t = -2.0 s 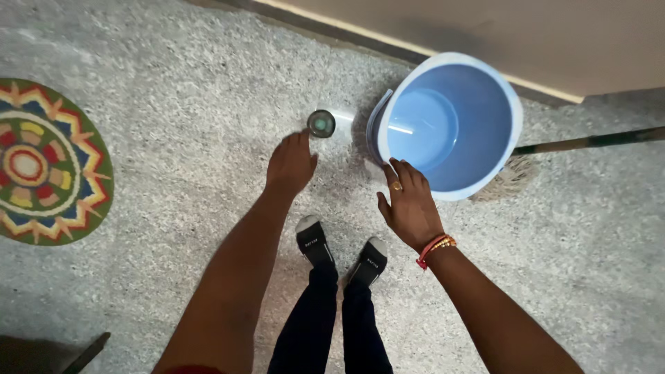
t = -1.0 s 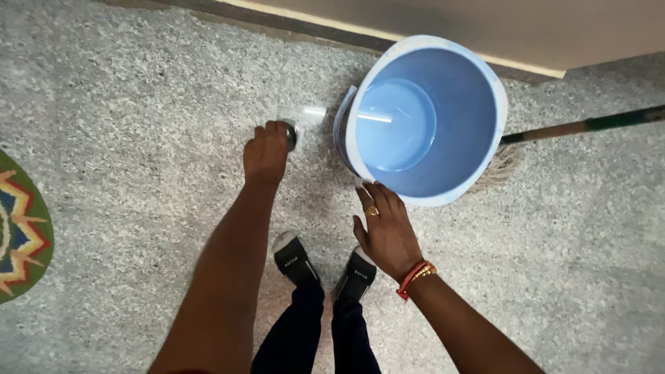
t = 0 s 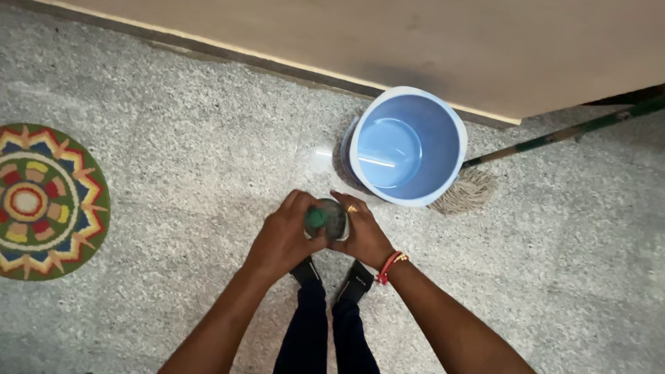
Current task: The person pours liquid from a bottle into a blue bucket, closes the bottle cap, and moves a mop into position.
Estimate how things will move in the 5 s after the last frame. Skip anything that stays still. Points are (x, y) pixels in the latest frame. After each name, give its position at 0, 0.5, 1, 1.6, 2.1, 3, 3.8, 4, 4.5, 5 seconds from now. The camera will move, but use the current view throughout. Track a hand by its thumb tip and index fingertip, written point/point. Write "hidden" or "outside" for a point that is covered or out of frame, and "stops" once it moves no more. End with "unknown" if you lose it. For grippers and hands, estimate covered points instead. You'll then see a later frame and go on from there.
clear bottle with green label: (330, 219) (358, 238) (385, 254) (405, 248) (409, 239) (421, 252) (439, 275) (443, 280) (450, 294) (447, 287)
green bottle cap: (316, 217) (341, 217) (377, 215) (395, 205) (405, 205) (400, 209) (389, 245) (387, 247) (344, 216) (346, 186)
small translucent bottle plug: hidden hidden hidden hidden hidden (412, 211) (434, 249) (438, 255) (448, 271) (448, 265)
left hand: (324, 237)/(315, 208) (346, 235)/(347, 206) (381, 224)/(383, 203) (403, 210)/(398, 195) (410, 213)/(401, 181) (398, 220)/(399, 194) (397, 261)/(393, 227) (394, 261)/(388, 228) (350, 228)/(345, 205) (349, 195)/(344, 180)
right hand: (326, 246)/(332, 192) (348, 265)/(356, 216) (370, 278)/(379, 234) (385, 263)/(407, 223) (388, 260)/(413, 223) (403, 274)/(427, 236) (416, 295)/(445, 255) (420, 301)/(448, 258) (428, 313)/(455, 278) (423, 302)/(450, 272)

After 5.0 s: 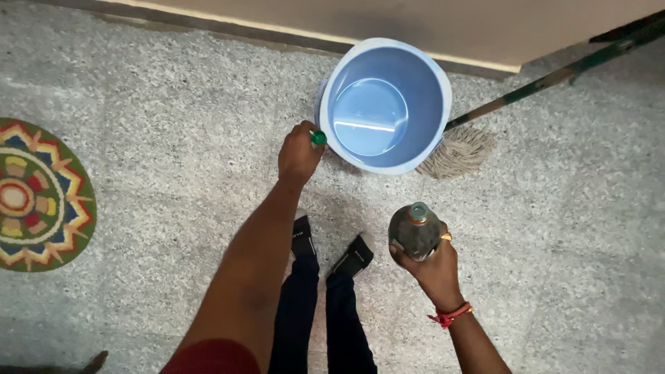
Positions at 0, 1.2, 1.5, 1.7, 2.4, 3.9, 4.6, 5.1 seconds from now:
clear bottle with green label: (416, 233) (403, 222) (399, 230) (397, 234) (403, 250) (393, 252) (393, 248) (393, 246)
small translucent bottle plug: (419, 211) (403, 205) (396, 211) (391, 217) (389, 237) (372, 259) (371, 255) (370, 251)
left hand: (322, 148)/(315, 133) (320, 152)/(316, 120) (328, 164)/(324, 152) (357, 207)/(356, 199) (397, 265)/(393, 237) (388, 279)/(371, 250) (388, 274)/(371, 250) (387, 270)/(369, 247)
right hand: (392, 249)/(422, 218) (380, 240)/(410, 209) (379, 247)/(407, 212) (378, 253)/(404, 216) (383, 268)/(407, 229) (379, 269)/(405, 229) stops

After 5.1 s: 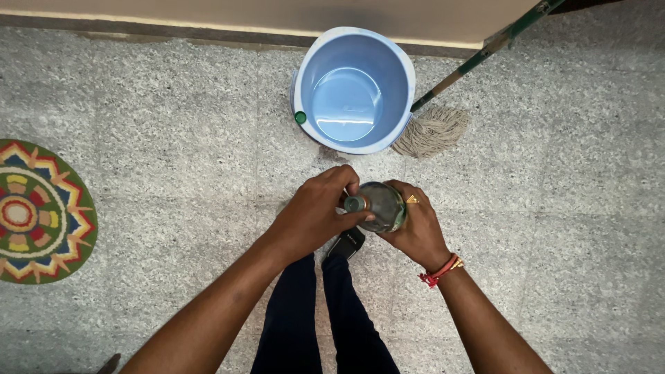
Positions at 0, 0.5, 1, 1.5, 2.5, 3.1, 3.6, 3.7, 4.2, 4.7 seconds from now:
clear bottle with green label: (379, 207) (378, 206) (377, 206) (375, 205) (370, 203) (376, 207) (388, 209) (389, 210) (390, 212) (399, 210)
small translucent bottle plug: (352, 204) (349, 202) (349, 202) (345, 201) (341, 192) (332, 179) (317, 175) (314, 175) (304, 173) (295, 130)
left hand: (370, 219)/(351, 199) (368, 218)/(350, 197) (369, 218)/(350, 198) (363, 223)/(351, 196) (354, 221)/(344, 189) (346, 203)/(333, 174) (327, 202)/(319, 195) (325, 201)/(317, 194) (318, 179)/(307, 166) (292, 136)/(298, 121)
right hand: (369, 230)/(386, 184) (370, 228)/(386, 183) (370, 231)/(385, 183) (370, 228)/(382, 181) (359, 231)/(365, 184) (362, 235)/(375, 188) (373, 236)/(388, 189) (374, 237)/(389, 191) (376, 237)/(393, 194) (382, 231)/(398, 193)

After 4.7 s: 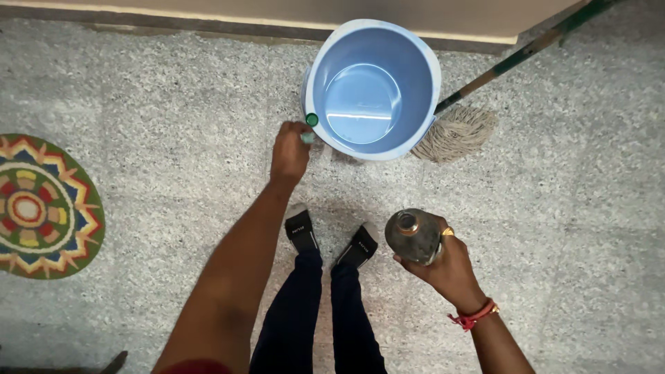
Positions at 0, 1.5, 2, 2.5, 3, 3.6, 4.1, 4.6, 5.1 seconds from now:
clear bottle with green label: (415, 236) (406, 217) (407, 219) (412, 221) (410, 225) stops
green bottle cap: (312, 119) (312, 119) (316, 129) (343, 175) (355, 199) (358, 197) stops
small translucent bottle plug: (306, 136) (307, 106) stops
left hand: (303, 145)/(309, 129) (330, 134)/(302, 122) (324, 135)/(311, 126) (350, 188)/(347, 160) (361, 213)/(362, 186) (365, 211)/(367, 182) stops
right hand: (395, 258)/(415, 217) (388, 237)/(409, 199) (388, 240)/(412, 200) (393, 245)/(421, 201) (393, 251)/(420, 206) (400, 256)/(419, 213) (403, 257)/(421, 214) stops

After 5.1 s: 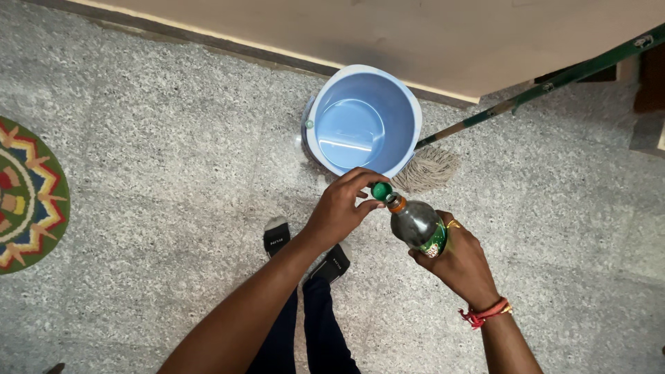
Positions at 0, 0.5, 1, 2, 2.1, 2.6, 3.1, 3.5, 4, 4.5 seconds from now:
clear bottle with green label: (418, 225) (417, 226) (417, 226) (417, 228) (418, 229) (417, 229) (415, 230) (413, 229) (409, 231) (412, 243)
green bottle cap: (381, 191) (381, 191) (381, 191) (381, 193) (382, 193) (381, 194) (380, 194) (382, 192) (368, 172) (369, 122)
left hand: (383, 206)/(387, 181) (383, 206)/(387, 181) (381, 207)/(386, 182) (382, 208)/(388, 184) (382, 209)/(388, 184) (381, 208)/(387, 184) (381, 208)/(388, 183) (380, 207)/(387, 181) (371, 189)/(375, 161) (368, 138)/(375, 114)
right hand: (412, 256)/(428, 219) (411, 257)/(428, 218) (411, 258)/(429, 222) (411, 260)/(427, 221) (411, 260)/(429, 221) (410, 260)/(427, 222) (408, 262)/(425, 223) (403, 256)/(422, 217) (391, 252)/(420, 219) (393, 259)/(419, 228)

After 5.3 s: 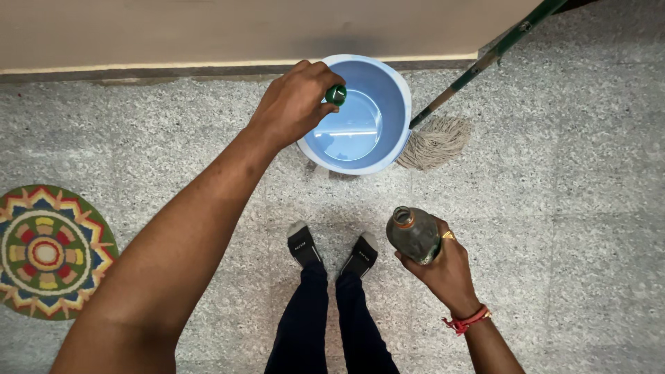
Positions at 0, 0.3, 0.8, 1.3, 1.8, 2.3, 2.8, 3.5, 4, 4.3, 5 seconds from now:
left hand: (335, 112)/(338, 88) (333, 112)/(339, 89) (332, 111)/(338, 91) (329, 112)/(334, 94) (324, 96)/(326, 93) (324, 83)/(329, 84) (352, 73)/(360, 72) (368, 70)/(370, 72) (344, 66)/(345, 67) (336, 68)/(338, 68) (330, 77)/(347, 67)

